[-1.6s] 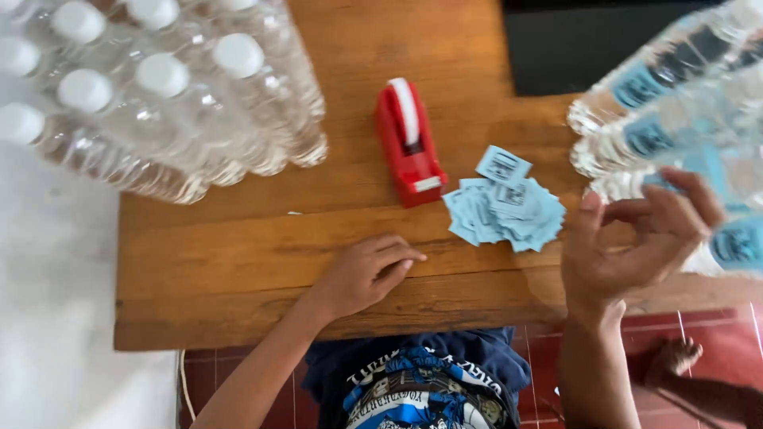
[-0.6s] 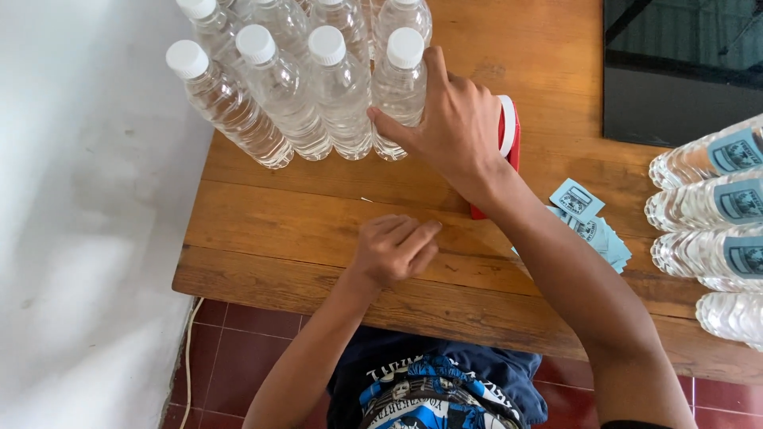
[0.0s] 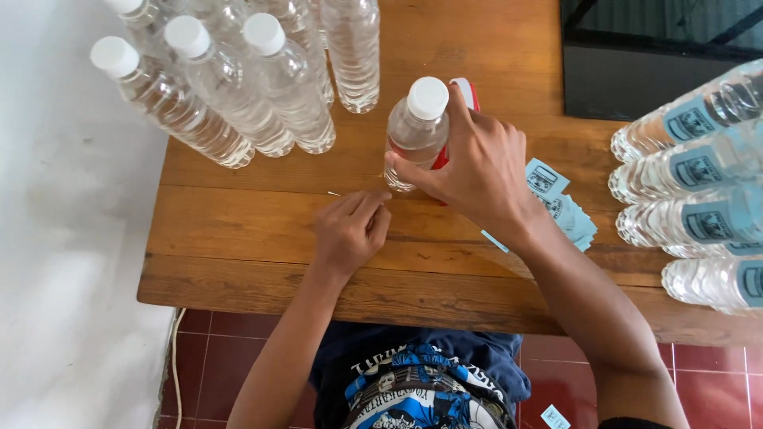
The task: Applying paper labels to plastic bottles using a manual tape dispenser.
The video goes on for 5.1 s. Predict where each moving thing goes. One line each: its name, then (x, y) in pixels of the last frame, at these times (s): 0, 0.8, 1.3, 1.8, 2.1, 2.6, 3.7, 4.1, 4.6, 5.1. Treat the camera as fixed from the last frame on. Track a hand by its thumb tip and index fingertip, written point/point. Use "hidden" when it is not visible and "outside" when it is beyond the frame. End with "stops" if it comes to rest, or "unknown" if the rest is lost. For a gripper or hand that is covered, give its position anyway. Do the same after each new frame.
light blue printed paper label: (545, 179) (545, 179) (545, 179) (546, 177) (553, 173) (552, 171) (549, 179) (527, 187) (530, 186) (491, 223)
left hand: (379, 198)/(389, 197) (393, 205)/(395, 203) (393, 204)/(400, 204) (393, 204)/(399, 204) (391, 204)/(397, 204) (392, 204)/(398, 205) (389, 205)/(396, 205) (389, 205)/(395, 205) (388, 203)/(394, 205) (413, 223)/(416, 225)
right hand: (390, 156)/(449, 91) (420, 171)/(460, 107) (529, 188)/(556, 165) (526, 192)/(547, 171) (527, 192)/(545, 167) (541, 169)/(544, 175) (533, 185)/(539, 179) (515, 195)/(522, 191) (517, 192)/(521, 188) (480, 226)/(480, 215)

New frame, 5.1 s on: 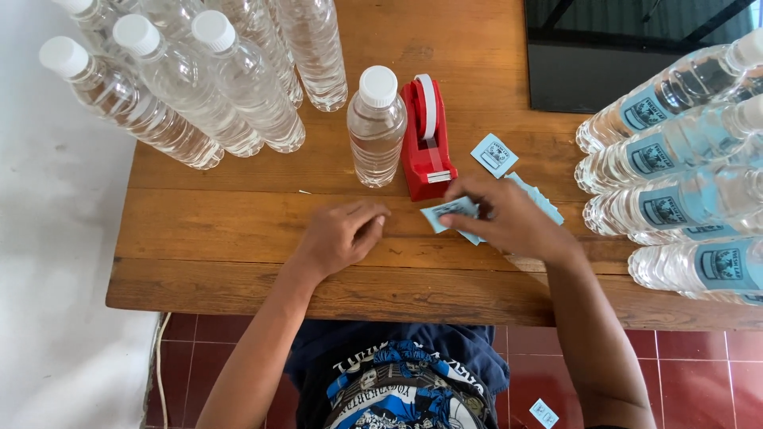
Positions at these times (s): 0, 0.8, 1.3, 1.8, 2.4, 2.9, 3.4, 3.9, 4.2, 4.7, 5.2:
light blue printed paper label: (449, 213) (399, 231) (399, 230) (404, 231) (400, 221) (395, 211) (399, 235) stops
left hand: (382, 218)/(385, 220) (400, 233)/(376, 246) (399, 232)/(375, 245) (396, 225)/(390, 229) (390, 217)/(381, 221) (389, 223)/(379, 221) (391, 218)/(377, 238) (394, 217)/(377, 237) (393, 217)/(378, 238) (397, 221)/(379, 237) (392, 225)/(379, 234)
right hand: (445, 218)/(445, 208) (411, 222)/(404, 220) (411, 222)/(405, 221) (424, 234)/(422, 233) (451, 175)/(459, 175) (441, 175)/(440, 160) (445, 172)/(442, 162) (445, 172)/(442, 162) (447, 172)/(443, 163) (445, 171)/(444, 162) (451, 158)/(453, 161)

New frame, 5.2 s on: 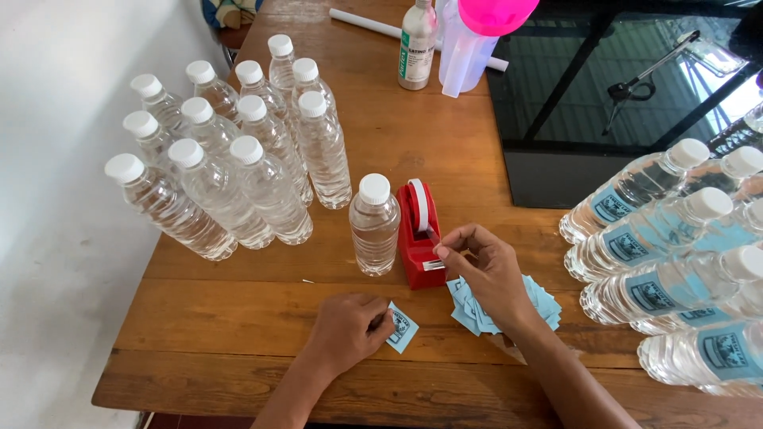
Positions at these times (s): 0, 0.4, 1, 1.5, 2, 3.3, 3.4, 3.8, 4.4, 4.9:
light blue printed paper label: (399, 328) (400, 328) (400, 328) (399, 326) (399, 327) (375, 325) stops
strip of clear tape: (434, 238) (433, 240) (434, 239) (434, 243) (436, 248) (445, 289) (447, 296) (447, 304) stops
left hand: (389, 314)/(376, 323) (389, 316)/(375, 325) (391, 310)/(374, 327) (389, 310)/(374, 326) (389, 309)/(376, 326) (423, 294)/(437, 303) (427, 282)/(446, 291) (441, 273)/(452, 282) stops
right hand: (440, 248)/(442, 250) (440, 252)/(444, 252) (437, 256)/(440, 250) (436, 259)/(442, 252) (440, 261)/(445, 255) (455, 310)/(463, 306) (457, 314)/(465, 311) (456, 319)/(465, 317) stops

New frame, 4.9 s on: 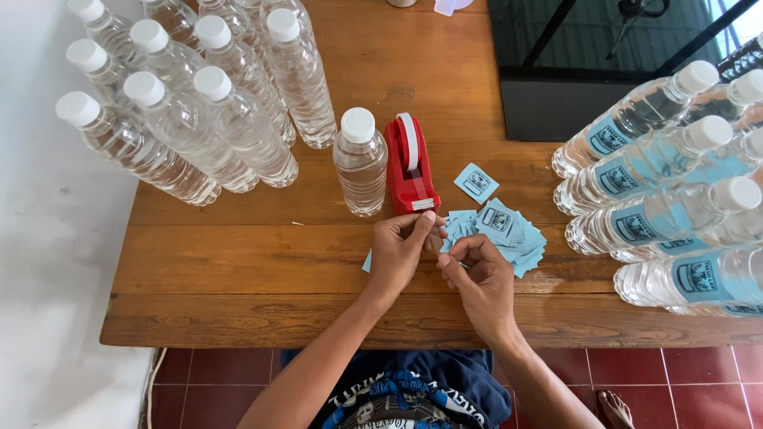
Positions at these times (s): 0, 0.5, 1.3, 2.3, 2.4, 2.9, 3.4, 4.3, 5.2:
light blue printed paper label: (367, 262) (367, 262) (380, 266) (382, 265) (383, 264) (381, 263) (383, 263) (374, 245) (375, 224)
strip of clear tape: (435, 240) (437, 243) (379, 267) (380, 266) (381, 264) (380, 263) (382, 263) (373, 246) hidden
left hand: (432, 215)/(446, 221) (433, 220)/(447, 224) (361, 276)/(365, 251) (369, 257)/(372, 253) (372, 257)/(371, 251) (370, 251)/(367, 243) (367, 251)/(362, 243) (342, 241)/(350, 233) (352, 222)/(349, 225)
right hand: (445, 255)/(454, 256) (447, 258)/(454, 257) (393, 276)/(398, 278) (400, 279)/(399, 266) (400, 277)/(401, 270) (399, 272)/(398, 269) (400, 266)/(403, 261) (385, 247)/(391, 237) (396, 187)/(401, 167)

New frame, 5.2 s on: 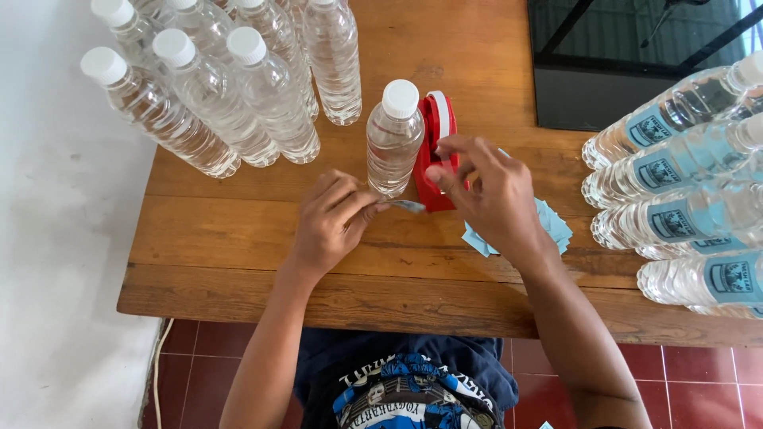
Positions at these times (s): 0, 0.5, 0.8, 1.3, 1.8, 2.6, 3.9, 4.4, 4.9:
clear plastic bottle with white cap: (393, 143) (393, 142) (388, 158) (381, 213) (382, 210) (383, 211) (399, 196) (394, 200) (394, 202)
light blue printed paper label: (405, 205) (407, 227) (401, 229) (396, 229) (381, 216) (378, 207) (397, 194) (391, 193) (389, 196)
left hand: (385, 201)/(381, 204) (390, 231)/(384, 231) (383, 233)/(380, 231) (386, 233)/(378, 236) (372, 217)/(366, 222) (368, 210)/(359, 218) (406, 190)/(418, 186) (400, 193)/(414, 190) (397, 198)/(415, 187)
right hand: (433, 167)/(440, 146) (382, 179)/(404, 127) (376, 198)/(402, 142) (383, 241)/(376, 199) (412, 201)/(386, 192) (388, 211)/(373, 192) (407, 197)/(394, 175) (402, 200)/(397, 172) (406, 191)/(401, 166)

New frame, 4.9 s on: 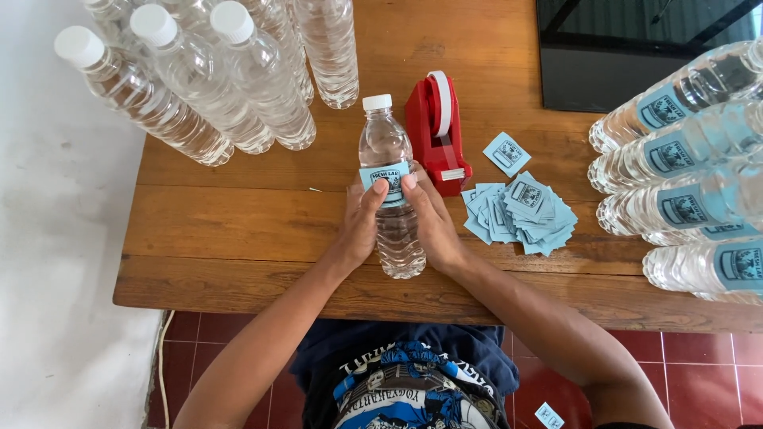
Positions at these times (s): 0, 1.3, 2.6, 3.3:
light blue printed paper label: (386, 184) (389, 191) (400, 190) (401, 193)
left hand: (394, 186)/(413, 174) (391, 193)/(404, 155) (381, 188)/(394, 142) (373, 184)/(398, 139)
right hand: (403, 179)/(398, 152) (416, 178)/(398, 153) (418, 177)/(390, 168) (418, 185)/(389, 171)

